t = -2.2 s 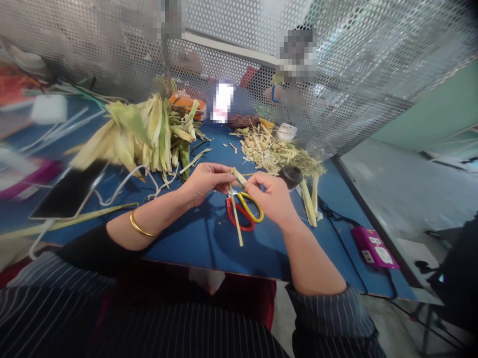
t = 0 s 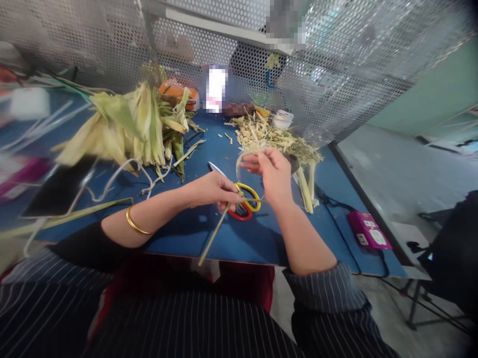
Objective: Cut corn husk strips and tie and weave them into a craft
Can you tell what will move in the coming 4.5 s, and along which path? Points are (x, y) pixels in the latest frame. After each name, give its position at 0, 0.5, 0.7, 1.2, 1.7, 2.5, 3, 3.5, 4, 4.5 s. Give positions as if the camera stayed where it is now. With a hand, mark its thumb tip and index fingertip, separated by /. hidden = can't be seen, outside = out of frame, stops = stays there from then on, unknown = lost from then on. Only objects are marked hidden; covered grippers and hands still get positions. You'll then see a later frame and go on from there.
knotted corn husk strips: (238, 196) (232, 174) (227, 168) (224, 156) (223, 151) (223, 157) (223, 158) (227, 158) (223, 159) (232, 169)
left hand: (245, 199)/(238, 207) (235, 173)/(233, 179) (231, 166)/(230, 171) (229, 163)/(230, 164) (226, 155)/(229, 155) (229, 160)/(230, 159) (226, 159)/(226, 162) (227, 155)/(232, 157) (226, 157)/(228, 155) (235, 167)/(240, 165)
right hand: (261, 151)/(257, 153) (242, 167)/(240, 172) (244, 166)/(237, 157) (232, 184)/(220, 175) (227, 175)/(223, 168) (219, 185)/(221, 191) (213, 197)/(218, 203) (246, 162)/(245, 159) (234, 178)/(230, 174) (249, 158)/(244, 160)

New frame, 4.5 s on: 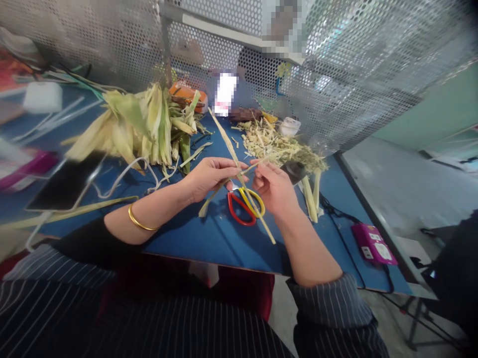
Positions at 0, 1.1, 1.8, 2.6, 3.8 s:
knotted corn husk strips: (240, 173) (242, 180) (233, 162) (234, 164) (241, 181)
left hand: (244, 171)/(249, 170) (248, 175)/(248, 185) (235, 160)/(239, 161) (235, 160)/(238, 162) (247, 178)/(246, 184)
right hand: (258, 163)/(252, 165) (258, 164)/(257, 170) (241, 178)/(243, 161) (249, 169)/(244, 167) (248, 169)/(246, 174)

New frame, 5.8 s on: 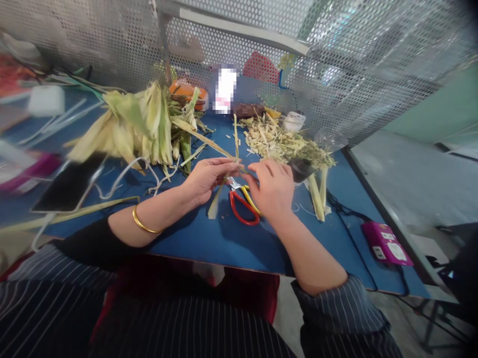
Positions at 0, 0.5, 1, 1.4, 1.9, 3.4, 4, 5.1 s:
knotted corn husk strips: (238, 165) (236, 170) (238, 168) (236, 170) (232, 165) (232, 169) (242, 184) (235, 171)
left hand: (239, 165)/(240, 164) (238, 169)/(236, 168) (240, 172)/(239, 168) (238, 174)/(238, 167) (236, 166)/(235, 164) (239, 167)/(235, 169) (249, 187)/(248, 191) (238, 168)/(239, 170)
right hand: (245, 176)/(247, 173) (250, 176)/(249, 182) (230, 191)/(226, 187) (228, 196)/(226, 196) (245, 179)/(246, 182) (253, 174)/(246, 174) (246, 174)/(246, 179) (246, 177)/(241, 175)

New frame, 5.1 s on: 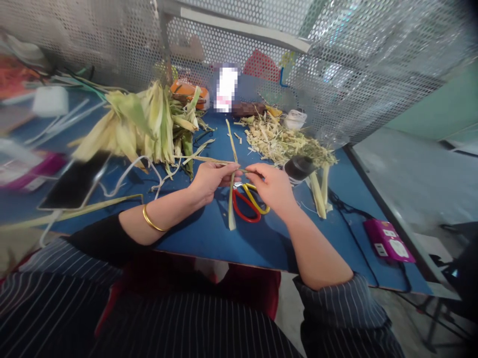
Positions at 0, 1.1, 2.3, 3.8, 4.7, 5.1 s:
knotted corn husk strips: (237, 167) (216, 143) (210, 142) (214, 142) (229, 156) (225, 152)
left hand: (239, 165)/(240, 167) (217, 140)/(220, 141) (212, 139)/(214, 140) (216, 140)/(219, 144) (232, 153)/(230, 157) (229, 148)/(229, 152)
right hand: (247, 173)/(243, 172) (247, 209)/(226, 194) (251, 140)/(271, 123) (262, 118)/(266, 108) (244, 165)/(243, 169) (251, 161)/(249, 159)

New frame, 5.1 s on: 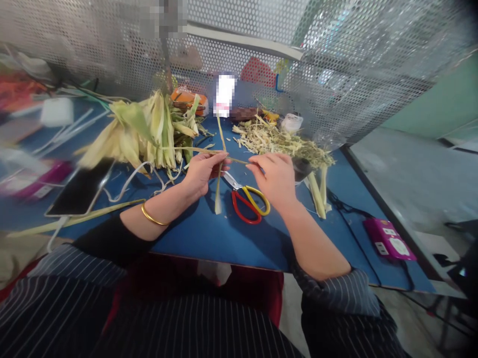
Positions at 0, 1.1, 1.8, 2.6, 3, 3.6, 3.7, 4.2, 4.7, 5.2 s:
knotted corn husk strips: (225, 157) (229, 161) (244, 178) (244, 178) (245, 180) (233, 176) (235, 179) (244, 200) (225, 168) (228, 171)
left hand: (228, 154)/(228, 157) (233, 159)/(232, 161) (248, 178)/(246, 183) (246, 179)/(248, 178) (247, 170)/(248, 176) (241, 171)/(240, 174) (242, 174)/(240, 177) (258, 201)/(255, 209) (226, 157)/(232, 162) (230, 158)/(236, 165)
right hand: (249, 165)/(247, 163) (250, 165)/(244, 166) (249, 162)/(246, 168) (245, 167)/(244, 171) (245, 168)/(245, 175) (255, 170)/(250, 171) (255, 170)/(250, 172) (236, 175)/(237, 180) (234, 185)/(234, 191) (223, 195)/(215, 192)

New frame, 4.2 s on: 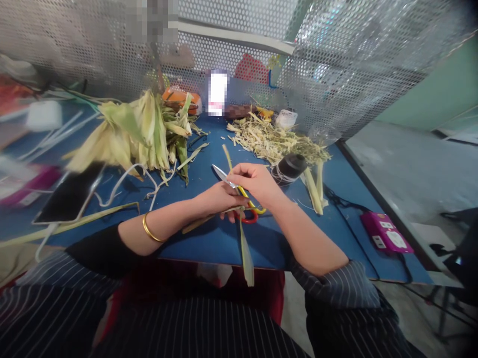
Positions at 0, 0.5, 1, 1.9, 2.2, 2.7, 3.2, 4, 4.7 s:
knotted corn husk strips: (239, 199) (218, 167) (221, 171) (236, 171) (236, 171) (235, 169) (222, 164) (229, 168) (233, 168)
left hand: (253, 200)/(250, 208) (219, 156)/(226, 161) (223, 157)/(229, 164) (235, 165)/(241, 169) (234, 167)/(237, 166) (237, 170)/(235, 170) (227, 163)/(224, 163) (232, 170)/(232, 169) (233, 173)/(235, 172)
right hand: (229, 174)/(231, 179) (228, 185)/(229, 190) (217, 195)/(209, 192) (243, 162)/(242, 165) (245, 159)/(244, 163) (245, 159)/(243, 163) (233, 181)/(224, 175) (241, 171)/(243, 167) (264, 150)/(256, 148)

